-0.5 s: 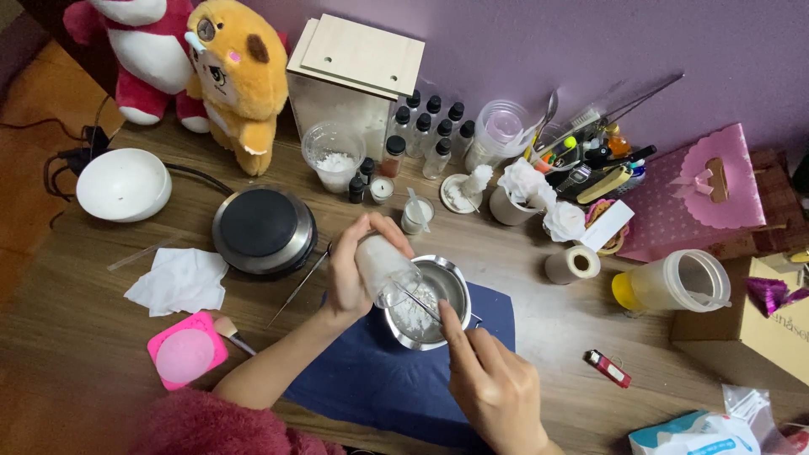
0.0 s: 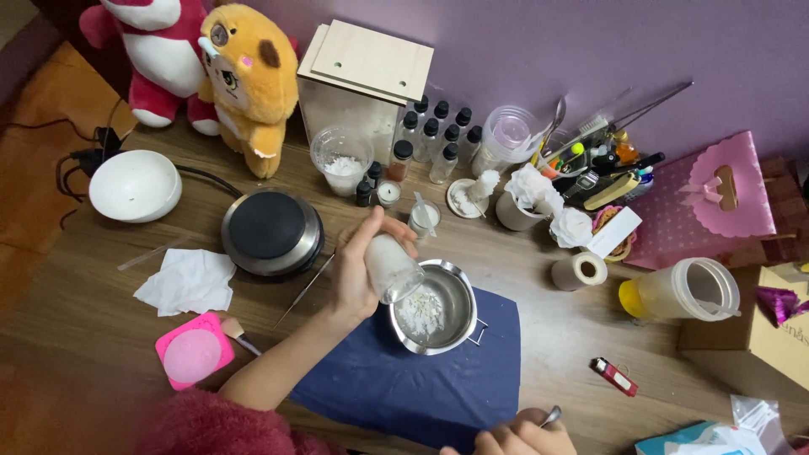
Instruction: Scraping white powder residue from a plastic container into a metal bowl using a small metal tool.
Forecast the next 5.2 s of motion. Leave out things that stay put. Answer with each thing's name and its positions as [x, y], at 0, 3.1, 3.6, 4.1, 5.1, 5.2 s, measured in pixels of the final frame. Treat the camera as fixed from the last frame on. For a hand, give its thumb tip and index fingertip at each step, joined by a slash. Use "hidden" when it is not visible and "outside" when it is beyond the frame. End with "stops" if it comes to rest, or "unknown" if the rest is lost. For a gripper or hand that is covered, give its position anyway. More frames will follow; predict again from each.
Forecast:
small clear jar with white wax: [393, 269] [377, 292] [371, 288] [373, 289] [381, 286] [381, 286]
slim metal spatula tool: [537, 426] hidden hidden hidden [464, 339] [465, 339]
left hand: [378, 211]/[403, 237] [371, 237]/[369, 260] [359, 229]/[361, 254] [366, 232]/[367, 258] stops
right hand: [448, 438]/[491, 451] [455, 429]/[457, 423] unknown

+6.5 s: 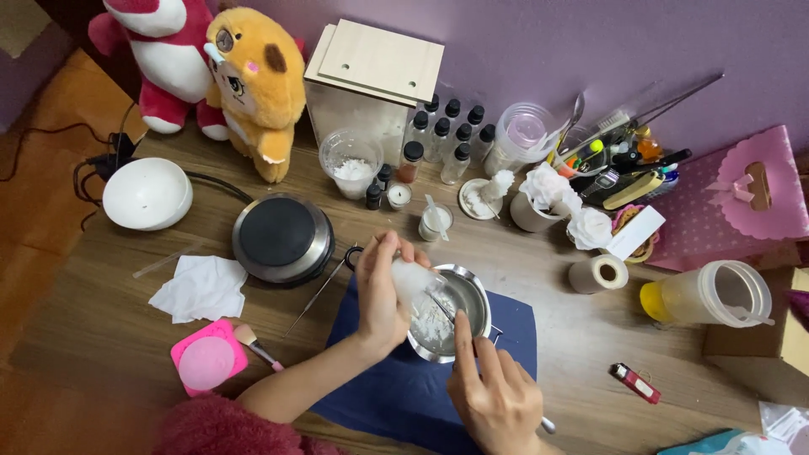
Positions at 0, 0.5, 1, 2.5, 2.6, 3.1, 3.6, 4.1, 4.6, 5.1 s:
small clear jar with white wax: [415, 282] [404, 277] [390, 265] [407, 248] [416, 238] [400, 258] [388, 263] [394, 267] [390, 260] [408, 258]
slim metal spatula tool: [480, 350] [477, 339] [451, 319] [520, 330] [523, 324] [461, 311] [444, 326] [439, 340] [436, 317] [452, 320]
left hand: [393, 233]/[398, 253] [391, 224]/[395, 247] [381, 207]/[383, 222] [395, 214]/[408, 215] [400, 217]/[413, 212] [404, 225]/[398, 214] [386, 222]/[379, 219] [387, 229]/[391, 223] [376, 222]/[381, 225] [406, 214]/[406, 225]
right hand: [483, 351]/[459, 314] [485, 339]/[450, 304] [466, 322]/[442, 306] [516, 328]/[509, 312] [508, 320]/[507, 308] [457, 315]/[449, 298] [469, 348]/[432, 308] [454, 355]/[425, 306] [451, 341]/[417, 289] [471, 325]/[433, 286]

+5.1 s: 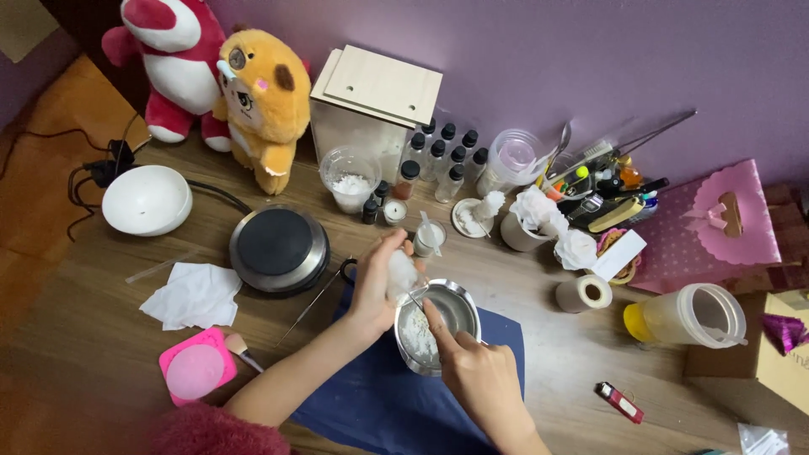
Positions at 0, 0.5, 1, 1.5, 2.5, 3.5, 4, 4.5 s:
slim metal spatula tool: [445, 339] [456, 340] [446, 346] [446, 345] [449, 354] [435, 343] [435, 341] [471, 346]
left hand: [403, 233]/[403, 245] [401, 234]/[398, 226] [395, 238]/[405, 233] [407, 247]/[413, 255] [406, 243]/[412, 249] [400, 244]/[408, 255] [392, 233]/[398, 229] [397, 236]/[412, 238]
right hand: [463, 345]/[428, 305] [466, 354]/[442, 315] [454, 354]/[428, 317] [464, 353]/[432, 309] [463, 362]/[433, 320] [438, 345]/[420, 310] [428, 344]/[411, 309] [465, 337]/[446, 313]

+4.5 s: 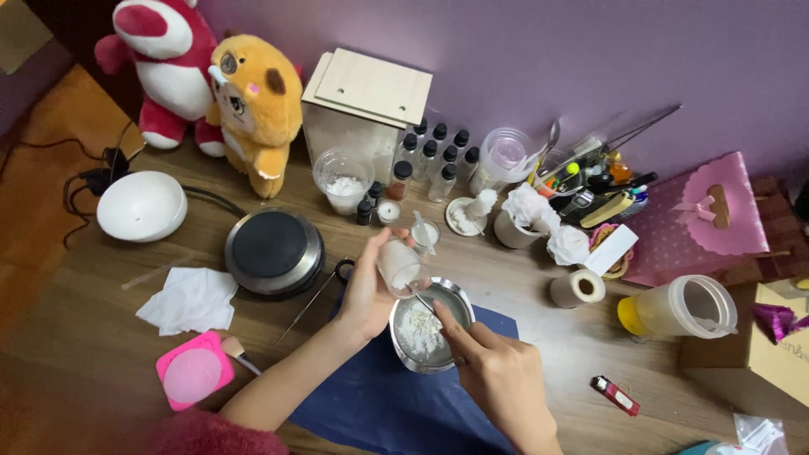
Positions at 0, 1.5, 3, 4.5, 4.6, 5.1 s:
small clear jar with white wax: [402, 268] [422, 290] [428, 284] [426, 319] [424, 318] [427, 273]
slim metal spatula tool: [464, 339] [496, 342] [507, 351] [541, 355] [545, 355] [529, 354]
left hand: [389, 234]/[404, 235] [431, 263]/[442, 259] [427, 269]/[431, 256] [466, 315]/[464, 318] [464, 313]/[465, 315] [413, 249]/[440, 237]
right hand: [458, 330]/[438, 306] [481, 332]/[456, 308] [488, 334]/[474, 323] [528, 338]/[518, 328] [536, 337]/[523, 328] [523, 342]/[513, 324]

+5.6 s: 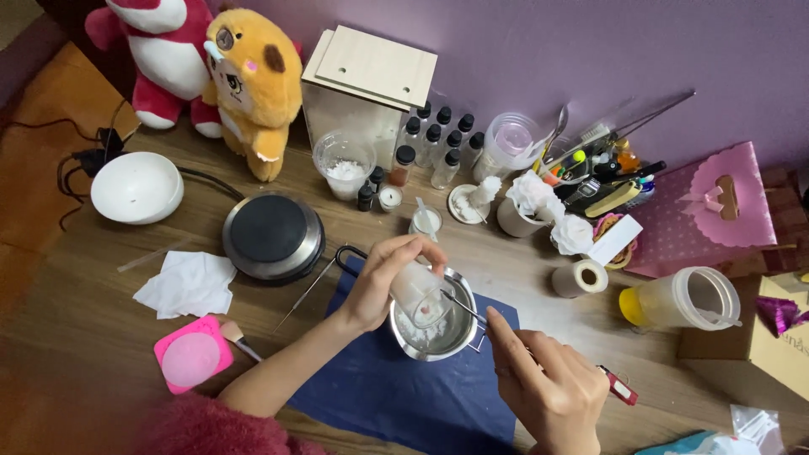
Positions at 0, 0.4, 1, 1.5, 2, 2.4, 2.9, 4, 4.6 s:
small clear jar with white wax: [420, 294] [363, 267] [316, 261] [316, 269] [391, 259] [417, 274] [413, 281] [407, 290] [404, 286]
slim metal spatula tool: [508, 337] [516, 318] [426, 247] [429, 241] [489, 309] [512, 325] [502, 327] [473, 352] [467, 352]
left hand: [421, 245]/[442, 269] [358, 222]/[379, 245] [296, 204]/[331, 233] [300, 213]/[331, 244] [390, 215]/[403, 234] [420, 239]/[429, 252] [418, 241]/[430, 261] [408, 245]/[427, 274] [400, 241]/[422, 271]
right hand: [501, 320]/[491, 313] [501, 311]/[495, 305] [406, 236]/[409, 236] [398, 234]/[403, 232] [465, 315]/[462, 305] [495, 313]/[492, 306] [489, 311]/[481, 305] [453, 342]/[456, 321] [465, 344]/[448, 318]

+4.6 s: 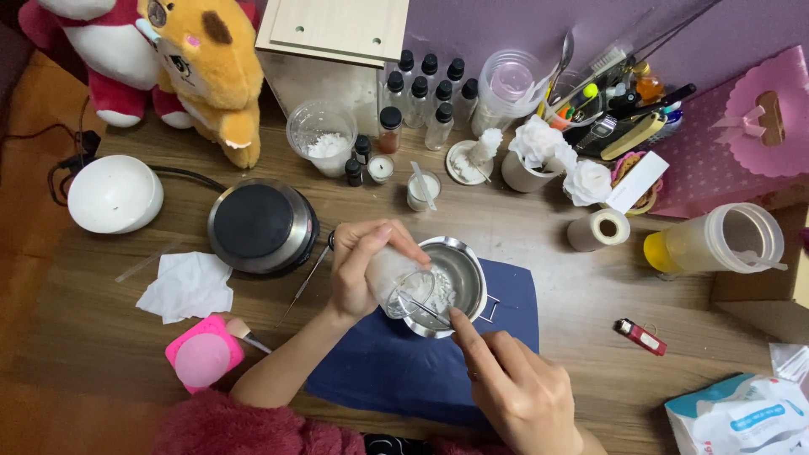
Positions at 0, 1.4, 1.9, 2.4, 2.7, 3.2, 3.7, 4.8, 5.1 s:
small clear jar with white wax: [399, 281] [404, 276] [391, 269] [404, 269] [399, 260] [419, 287] [410, 288] [435, 309] [428, 294]
slim metal spatula tool: [478, 344] [466, 343] [464, 310] [484, 311] [488, 306] [506, 332] [498, 313] [578, 324] [572, 338]
left hand: [390, 230]/[419, 260] [371, 234]/[406, 255] [352, 227]/[393, 248] [388, 213]/[412, 247] [369, 211]/[399, 237] [411, 229]/[435, 264] [419, 225]/[429, 268] [463, 295]/[477, 276] [438, 246]/[462, 254]
right hand: [474, 334]/[454, 309] [463, 344]/[442, 300] [461, 304]/[433, 284] [474, 299]/[449, 279] [484, 292]/[454, 275] [498, 318]/[460, 290] [488, 306]/[459, 294] [547, 305]/[540, 298] [544, 319]/[535, 312]

